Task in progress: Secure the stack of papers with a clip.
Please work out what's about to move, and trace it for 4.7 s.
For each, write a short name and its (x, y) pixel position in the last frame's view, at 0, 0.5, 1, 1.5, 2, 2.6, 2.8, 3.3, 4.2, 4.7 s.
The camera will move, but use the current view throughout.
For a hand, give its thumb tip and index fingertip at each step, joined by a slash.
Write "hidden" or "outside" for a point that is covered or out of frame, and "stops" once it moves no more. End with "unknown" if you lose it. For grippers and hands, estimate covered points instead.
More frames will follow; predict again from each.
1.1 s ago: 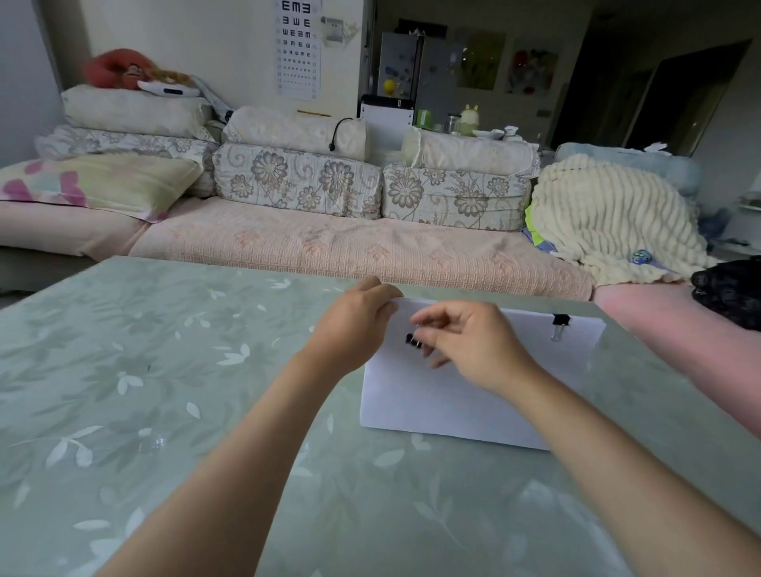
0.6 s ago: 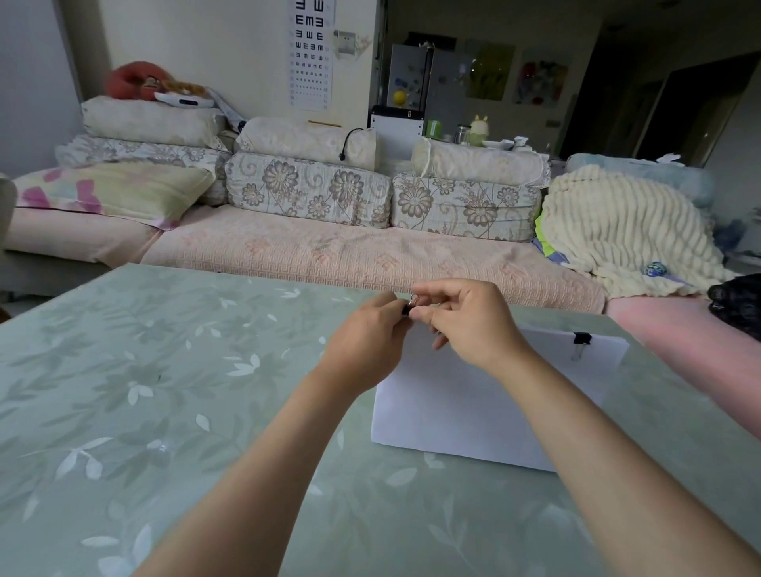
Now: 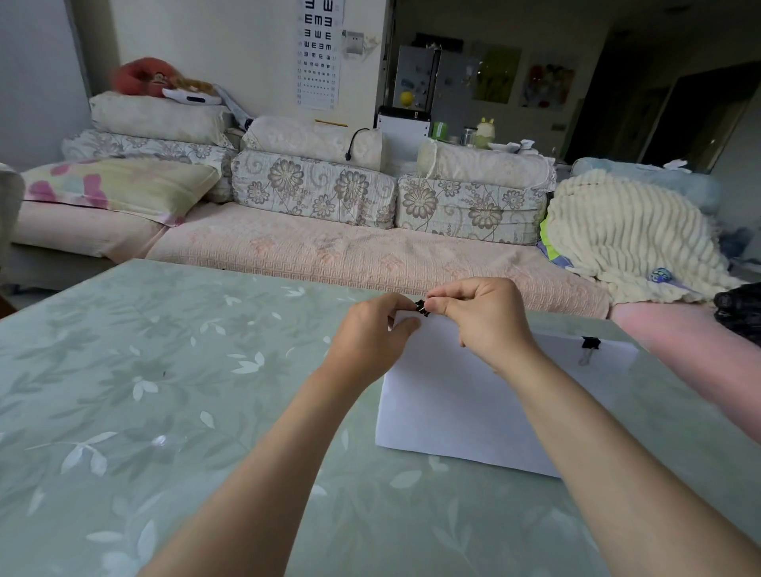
stack of white paper: (495, 400) (493, 404) (501, 408) (504, 412) (507, 442) (509, 429) (509, 408) (484, 385) (411, 385) (397, 408)
black binder clip: (422, 307) (424, 318) (436, 317) (435, 324) (440, 333) (418, 330) (411, 329) (394, 326) (342, 441) (326, 449)
black binder clip: (590, 345) (586, 343) (606, 354) (606, 358) (619, 381) (590, 347) (582, 338) (564, 318) (358, 317) (348, 352)
left hand: (415, 316)/(415, 308) (416, 324)/(411, 314) (425, 322)/(422, 317) (424, 329)/(422, 321) (427, 329)/(431, 328) (460, 332)/(474, 313) (496, 348)/(502, 336) (498, 324)/(499, 307) (362, 379)/(358, 378) (361, 397)/(342, 367)
right hand: (428, 300)/(429, 296) (423, 311)/(422, 307) (434, 298)/(431, 303) (424, 310)/(473, 329) (420, 356)/(431, 347) (502, 363)/(501, 349) (519, 358)/(523, 346) (554, 366)/(579, 301) (461, 378)/(463, 375) (422, 412)/(449, 387)

